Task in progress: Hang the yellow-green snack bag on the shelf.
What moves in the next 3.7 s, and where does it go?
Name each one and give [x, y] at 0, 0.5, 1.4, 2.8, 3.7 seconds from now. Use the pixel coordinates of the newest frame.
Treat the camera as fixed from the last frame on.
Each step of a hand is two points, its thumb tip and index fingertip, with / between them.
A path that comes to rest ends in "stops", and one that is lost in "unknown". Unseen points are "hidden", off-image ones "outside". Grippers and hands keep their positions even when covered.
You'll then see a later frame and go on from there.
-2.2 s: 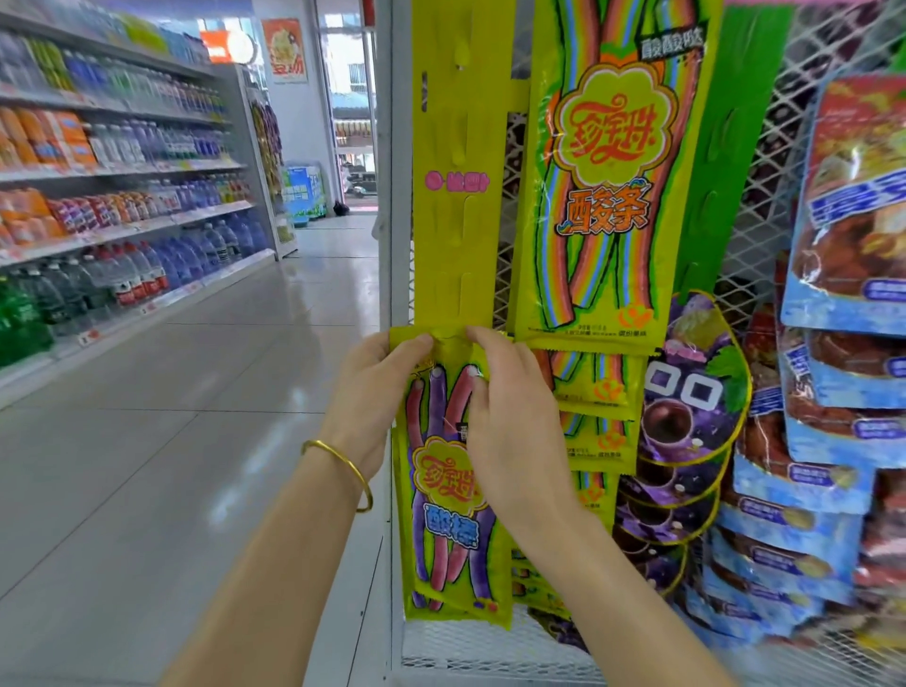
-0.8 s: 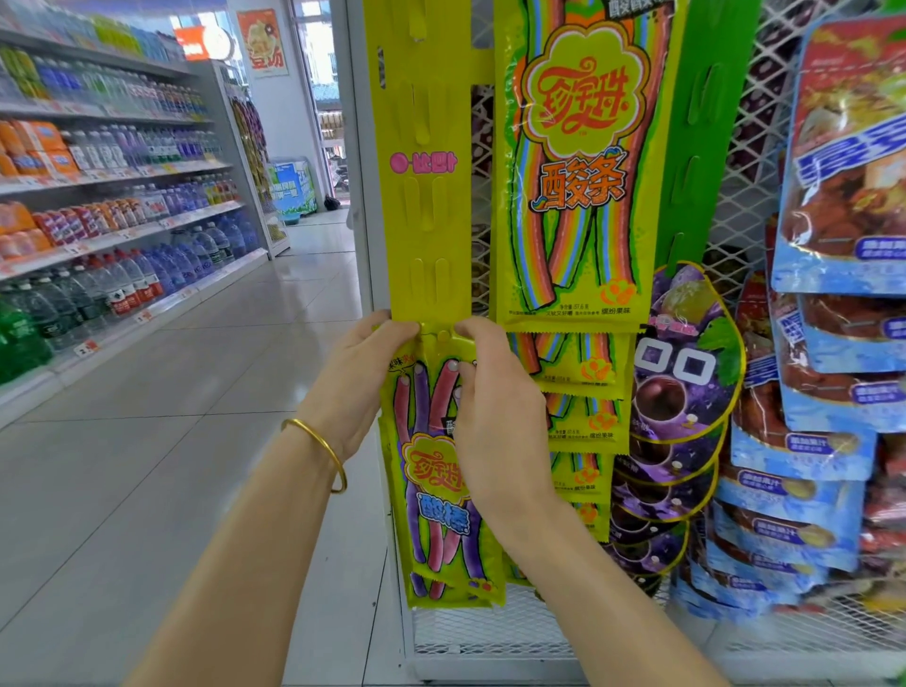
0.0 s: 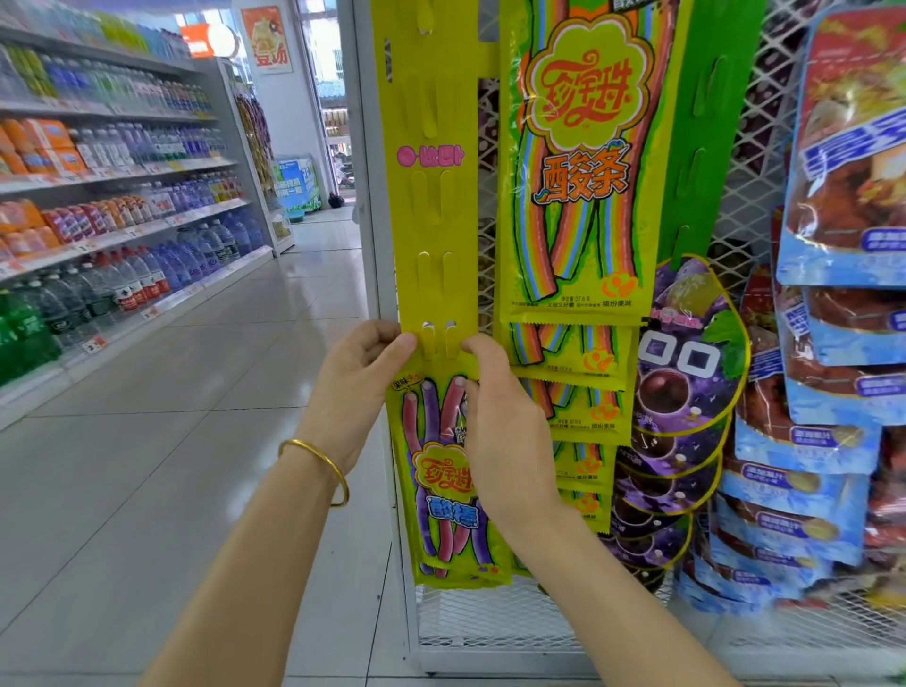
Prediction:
yellow-green candy bag: [447, 470] [447, 462] [460, 545] stops
yellow-green candy bag: hidden hidden outside [517, 531] [458, 410]
left hand: [413, 331]/[422, 337] [414, 324]/[419, 326] [515, 670]/[516, 662] [425, 380]/[436, 380] [421, 245]/[414, 244]
right hand: [466, 377]/[462, 332] [480, 496]/[472, 412] outside [519, 437]/[502, 407] [467, 294]/[459, 223]

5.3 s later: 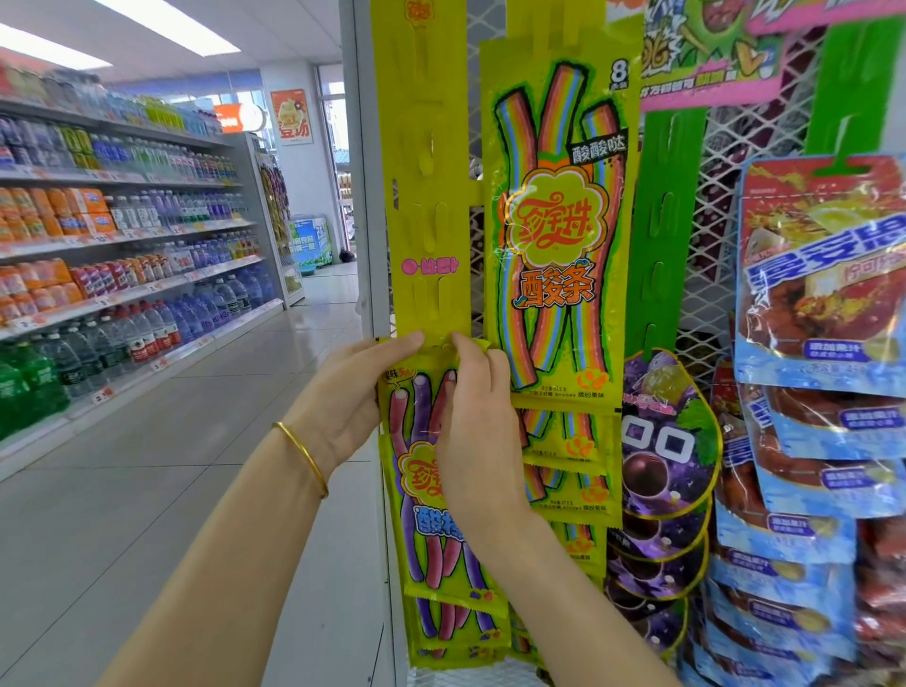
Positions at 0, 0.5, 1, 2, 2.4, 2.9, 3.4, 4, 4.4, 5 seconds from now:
yellow-green candy bag: [442, 475] [441, 487] [434, 499] [441, 566] stops
yellow-green candy bag: hidden hidden hidden outside outside outside outside [463, 454] [447, 409] [447, 427]
left hand: [430, 339]/[436, 344] [413, 349]/[420, 347] [403, 355]/[407, 356] outside outside outside [539, 686]/outside [382, 257]/[397, 277] [413, 266]/[414, 283] [406, 294]/[409, 275]

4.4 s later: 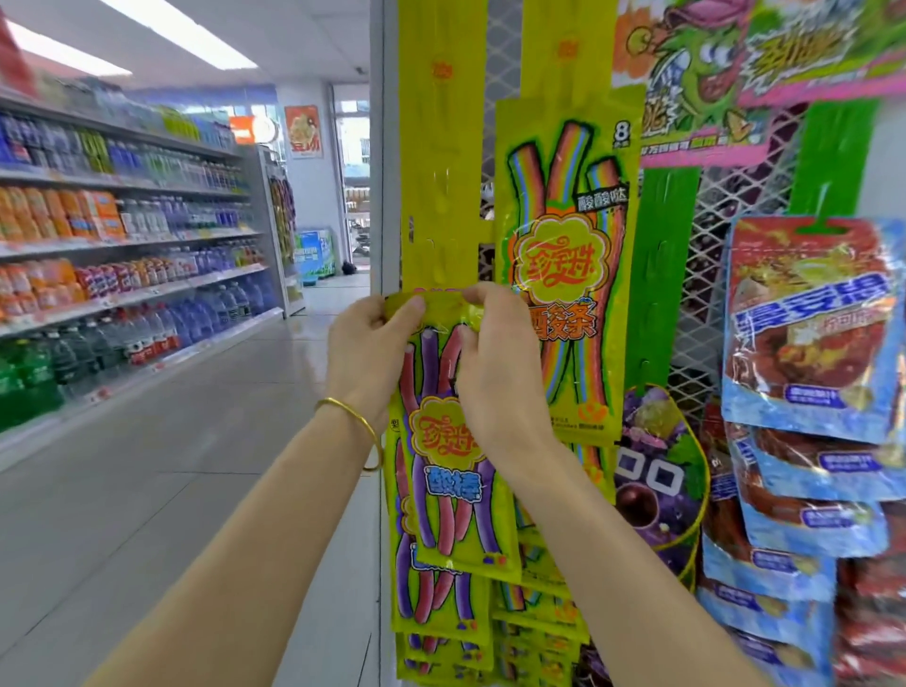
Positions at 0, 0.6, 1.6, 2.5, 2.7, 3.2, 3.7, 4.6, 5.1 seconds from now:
yellow-green candy bag: [447, 432] [447, 449] [443, 543] stops
yellow-green candy bag: outside outside outside outside outside outside [525, 604] [449, 380] [455, 374]
left hand: [423, 295]/[422, 310] [414, 320]/[417, 301] outside outside outside outside [375, 354]/[383, 359] [421, 234]/[424, 231] [433, 222]/[418, 225]
right hand: [469, 325]/[464, 285] [470, 354]/[460, 307] outside outside outside outside [506, 447]/[483, 405] [459, 272]/[460, 218] [454, 269]/[457, 218]

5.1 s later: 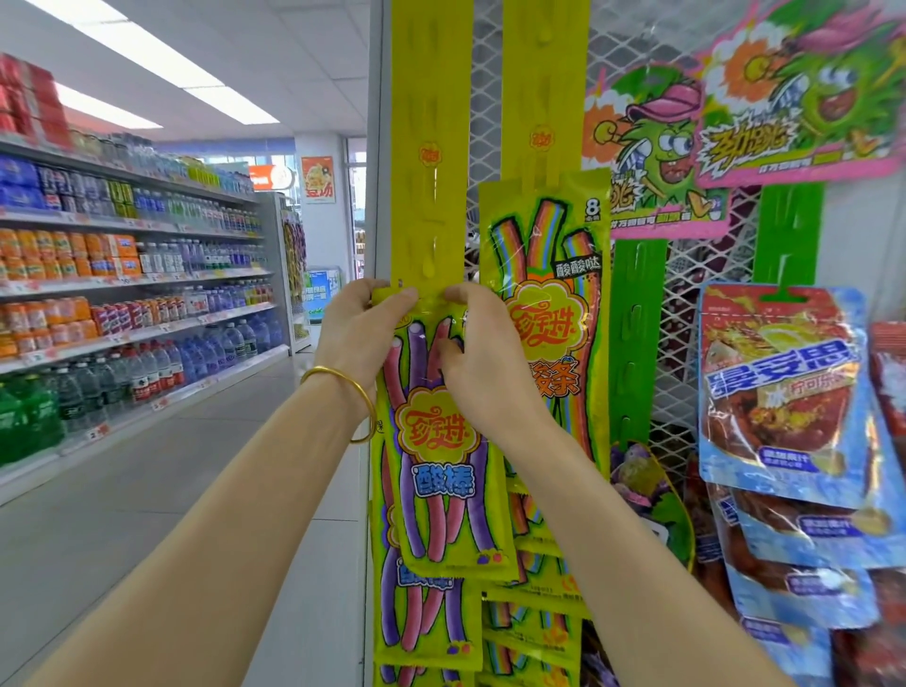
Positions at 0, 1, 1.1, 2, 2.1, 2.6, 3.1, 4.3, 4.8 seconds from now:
yellow-green candy bag: [440, 428] [428, 462] [424, 461] [424, 575] stops
yellow-green candy bag: outside outside outside outside outside outside outside [439, 380] [430, 374]
left hand: [421, 285]/[409, 286] [401, 329]/[400, 313] [398, 329]/[398, 312] outside outside outside outside [402, 183]/[396, 234] [417, 234]/[412, 232]
right hand: [439, 329]/[444, 281] [447, 373]/[443, 317] [447, 380]/[445, 319] outside outside outside outside [446, 244]/[447, 207] [442, 258]/[447, 224]

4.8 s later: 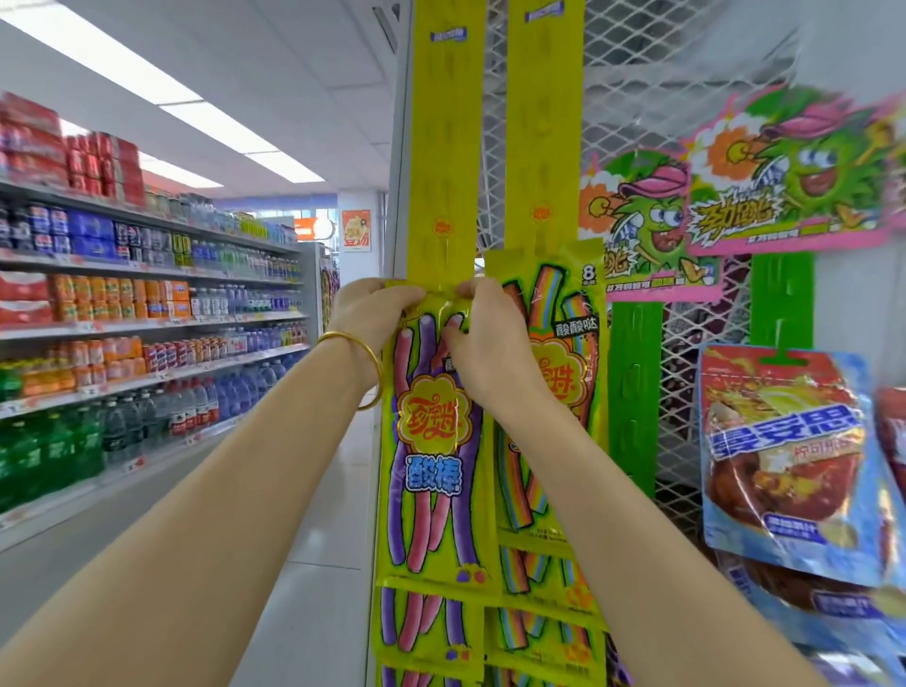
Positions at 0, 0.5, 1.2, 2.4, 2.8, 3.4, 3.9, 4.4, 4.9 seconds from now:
yellow-green candy bag: [436, 425] [434, 454] hidden hidden hidden [436, 466] stops
yellow-green candy bag: outside outside outside outside outside [496, 482] [447, 361] [464, 371] [480, 358]
left hand: [430, 295]/[425, 293] [412, 320]/[411, 296] outside outside outside [387, 250]/[394, 271] [422, 218]/[402, 254] [430, 239]/[422, 240] [434, 227]/[427, 234]
right hand: [450, 317]/[456, 286] [447, 362]/[453, 308] outside outside outside [486, 353]/[481, 279] [457, 261]/[464, 211] [473, 259]/[461, 243] [485, 241]/[470, 228]

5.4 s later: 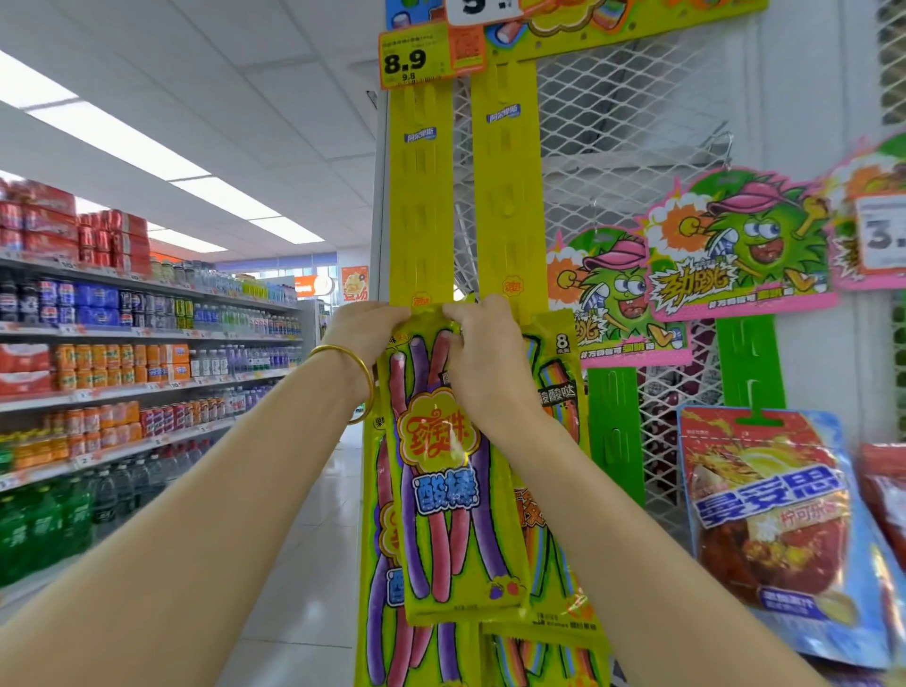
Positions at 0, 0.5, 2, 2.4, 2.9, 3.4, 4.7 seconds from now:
yellow-green candy bag: [443, 446] [425, 440] [406, 496] stops
yellow-green candy bag: hidden hidden hidden hidden outside outside [485, 490]
left hand: [413, 308]/[410, 310] [406, 295]/[400, 311] [471, 677]/[468, 639] outside outside outside [371, 264]/[385, 287]
right hand: [463, 328]/[444, 304] [456, 333]/[435, 311] [531, 665]/[497, 630] outside outside outside [479, 347]/[482, 309]

